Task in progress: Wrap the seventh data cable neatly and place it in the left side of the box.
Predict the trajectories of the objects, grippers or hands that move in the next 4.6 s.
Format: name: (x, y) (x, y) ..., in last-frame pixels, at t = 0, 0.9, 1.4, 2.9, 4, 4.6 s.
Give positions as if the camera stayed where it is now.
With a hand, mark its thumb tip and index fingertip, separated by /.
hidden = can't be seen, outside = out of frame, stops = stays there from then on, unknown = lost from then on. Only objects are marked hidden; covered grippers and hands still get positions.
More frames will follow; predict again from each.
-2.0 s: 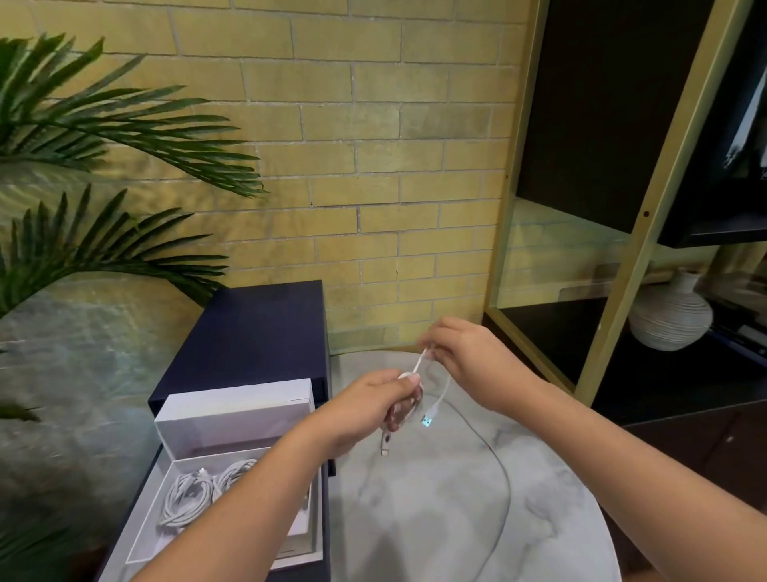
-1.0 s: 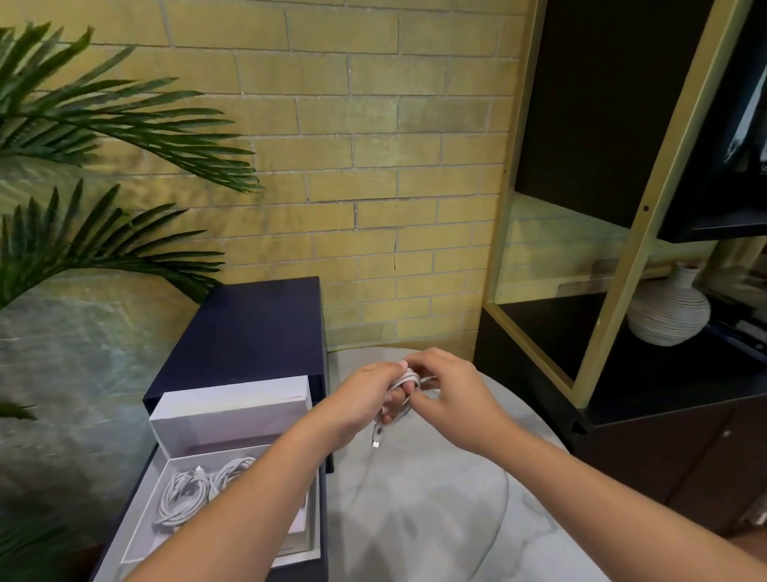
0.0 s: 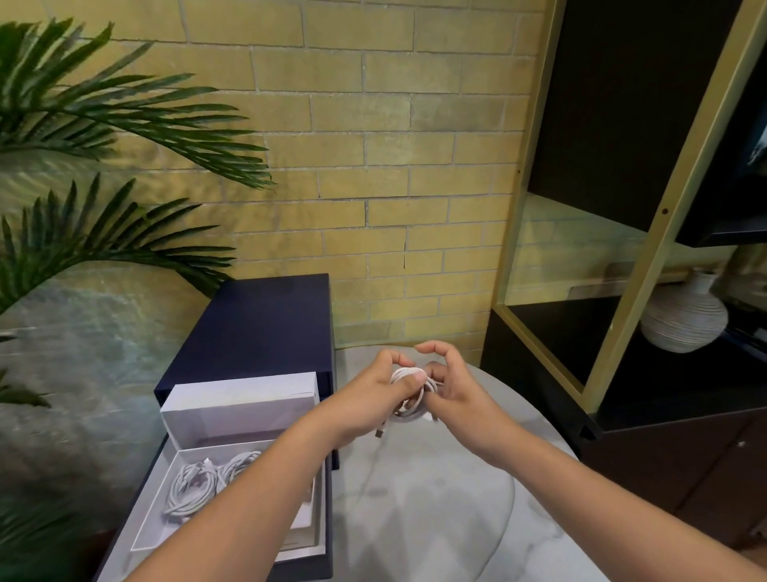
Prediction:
white USB data cable: (409, 391) (394, 377) (404, 375) (401, 397) (410, 381) (416, 379)
left hand: (424, 368)/(416, 368) (397, 358)/(394, 385) (405, 356)/(405, 376) (415, 396)/(407, 405) (413, 341)/(420, 381) (420, 340)/(411, 376)
right hand: (416, 394)/(415, 353) (415, 392)/(409, 391) (421, 381)/(419, 401) (425, 366)/(426, 381) (404, 384)/(400, 366) (411, 391)/(393, 375)

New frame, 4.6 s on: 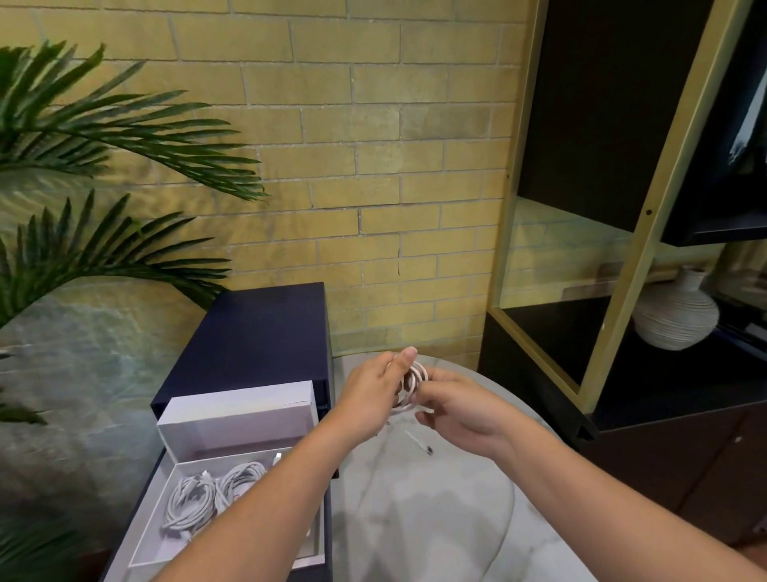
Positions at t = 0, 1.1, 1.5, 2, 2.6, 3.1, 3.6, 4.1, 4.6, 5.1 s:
white USB data cable: (410, 384) (400, 374) (398, 372) (396, 382) (395, 369) (398, 368) (403, 381) (401, 390) (409, 392) (397, 384)
left hand: (413, 345)/(405, 382) (395, 351)/(389, 380) (395, 352)/(394, 380) (388, 357)/(392, 380) (402, 343)/(387, 370) (390, 336)/(394, 371) (399, 358)/(419, 364) (402, 369)/(406, 388) (402, 379)/(409, 368) (386, 375)/(391, 371)
right hand: (405, 397)/(387, 381) (427, 358)/(422, 379) (407, 376)/(398, 395) (415, 364)/(408, 385) (429, 351)/(418, 361) (399, 384)/(399, 372) (418, 384)/(404, 370) (409, 389)/(413, 342) (406, 404)/(392, 346) (413, 382)/(417, 372)

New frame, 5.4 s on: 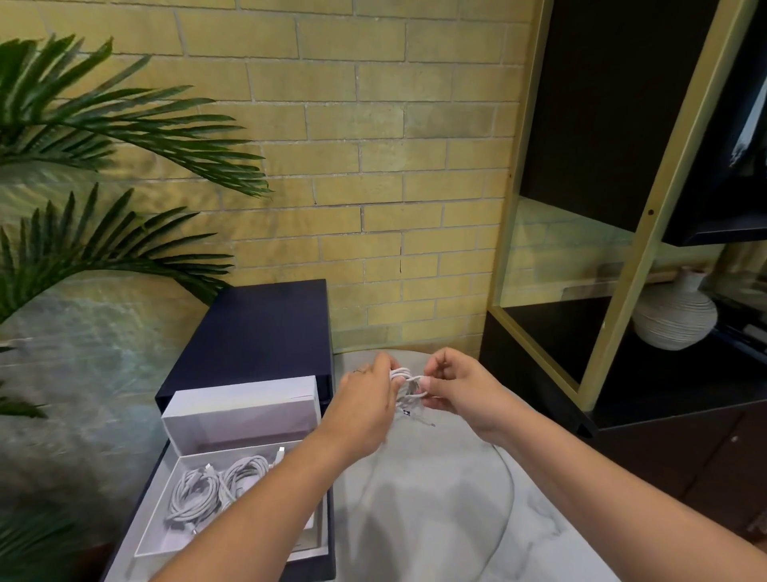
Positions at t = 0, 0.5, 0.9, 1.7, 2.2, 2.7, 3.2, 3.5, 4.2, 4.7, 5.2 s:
white USB data cable: (405, 388) (393, 397) (396, 381) (408, 363) (412, 378) (408, 377) (412, 389) (408, 393) (406, 397) (406, 408) (410, 380)
left hand: (400, 370)/(397, 371) (399, 389)/(392, 381) (397, 361)/(384, 385) (397, 355)/(406, 367) (408, 368)/(407, 361) (404, 358)/(408, 371) (413, 373)/(420, 396) (412, 384)/(406, 393) (402, 382)/(392, 393) (404, 394)/(398, 410) (402, 369)/(406, 379)
right hand: (420, 381)/(423, 375) (432, 379)/(429, 389) (441, 365)/(434, 368) (412, 373)/(397, 365) (416, 376)/(409, 356) (416, 370)/(417, 375) (423, 388)/(426, 384) (423, 383)/(422, 384) (419, 377)/(423, 378) (438, 364)/(433, 365) (425, 373)/(414, 377)

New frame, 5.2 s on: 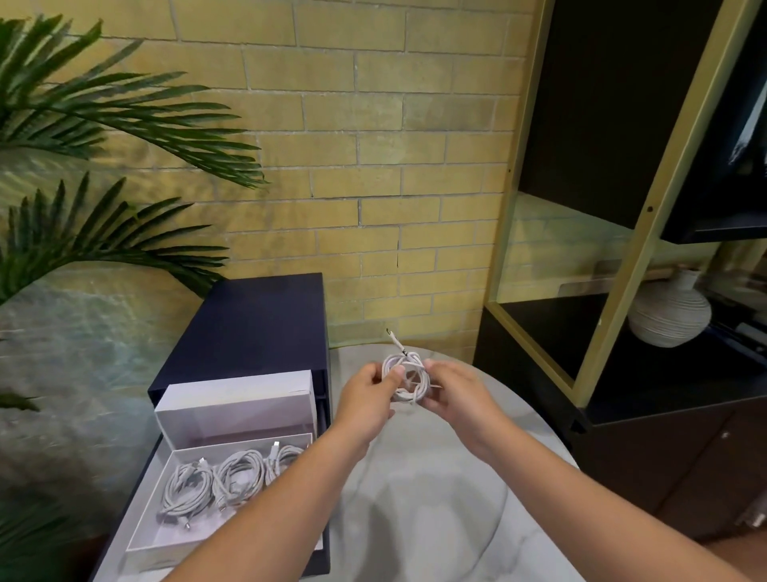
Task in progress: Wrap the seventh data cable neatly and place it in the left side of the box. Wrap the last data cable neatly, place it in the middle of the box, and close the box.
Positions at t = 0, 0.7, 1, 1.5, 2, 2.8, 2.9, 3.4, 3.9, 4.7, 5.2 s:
white USB data cable: (406, 376) (408, 367) (408, 373) (405, 414) (406, 395) (295, 420) (266, 431) (202, 495) (196, 507) (180, 514) (180, 514)
left hand: (399, 364)/(403, 375) (406, 370)/(410, 366) (407, 379)/(417, 376) (411, 385)/(405, 413) (391, 365)/(398, 401) (286, 417)/(286, 427) (258, 425)/(248, 443) (151, 483)/(175, 484) (155, 512)/(178, 492) (259, 476)/(271, 470) (426, 546)/(434, 547)
right hand: (421, 368)/(410, 373) (419, 368)/(417, 354) (418, 369)/(408, 351) (403, 393)/(398, 390) (403, 401)/(397, 385) (293, 443)/(291, 406) (254, 468)/(257, 418) (206, 514)/(195, 470) (216, 513)/(182, 493) (352, 484)/(342, 465) outside

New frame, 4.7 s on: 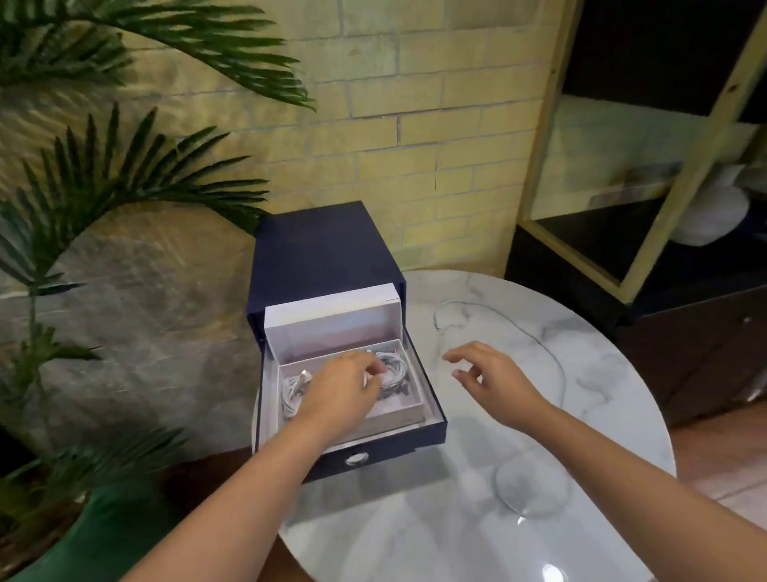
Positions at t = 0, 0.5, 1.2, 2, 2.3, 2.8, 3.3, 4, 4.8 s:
light grey data cable: (560, 370) (567, 381) (580, 368) (546, 338) (504, 293) (483, 303) (496, 272) (500, 230) (473, 238)
left hand: (379, 371)/(385, 366) (525, 414)/(531, 416) (568, 422)/(560, 431) (533, 282)/(545, 306) (516, 249)/(538, 258) (481, 283)/(492, 293) (508, 274)/(515, 287) (498, 230)/(524, 250) (491, 192)/(487, 177)
right hand: (456, 372)/(443, 359) (586, 458)/(557, 459) (577, 443)/(582, 445) (539, 302)/(534, 307) (500, 300)/(508, 326) (511, 286)/(509, 293) (544, 234)/(539, 238) (574, 199)/(567, 200) (494, 268)/(488, 272)

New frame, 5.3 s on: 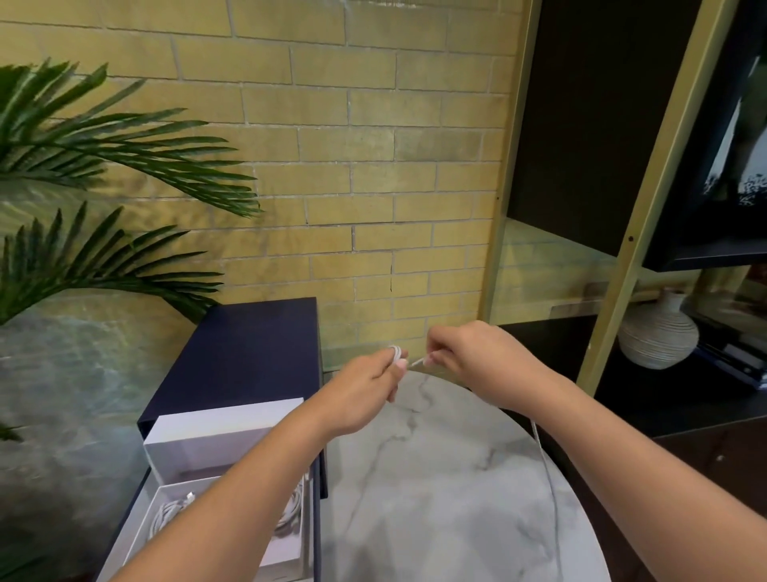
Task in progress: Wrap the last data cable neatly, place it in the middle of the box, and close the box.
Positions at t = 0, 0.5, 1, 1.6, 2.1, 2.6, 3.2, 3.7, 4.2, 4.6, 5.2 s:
light grey data cable: (403, 359) (394, 347) (384, 354) (390, 358) (394, 362) (393, 354) (382, 378) (387, 358) (389, 376) (407, 400) (407, 397)
left hand: (407, 358)/(401, 382) (389, 339)/(400, 385) (383, 324)/(390, 312) (401, 357)/(398, 378) (402, 366)/(409, 376) (391, 342)/(404, 369) (388, 341)/(379, 376) (393, 337)/(406, 330) (398, 369)/(406, 361) (427, 392)/(433, 414) (409, 354)/(409, 390)
right hand: (423, 352)/(437, 357) (424, 336)/(422, 353) (379, 403)/(372, 397) (404, 359)/(412, 361) (414, 341)/(408, 345) (421, 335)/(419, 338) (424, 325)/(431, 328) (399, 424)/(401, 422) (414, 401)/(424, 419) (427, 380)/(423, 384) (413, 377)/(407, 370)

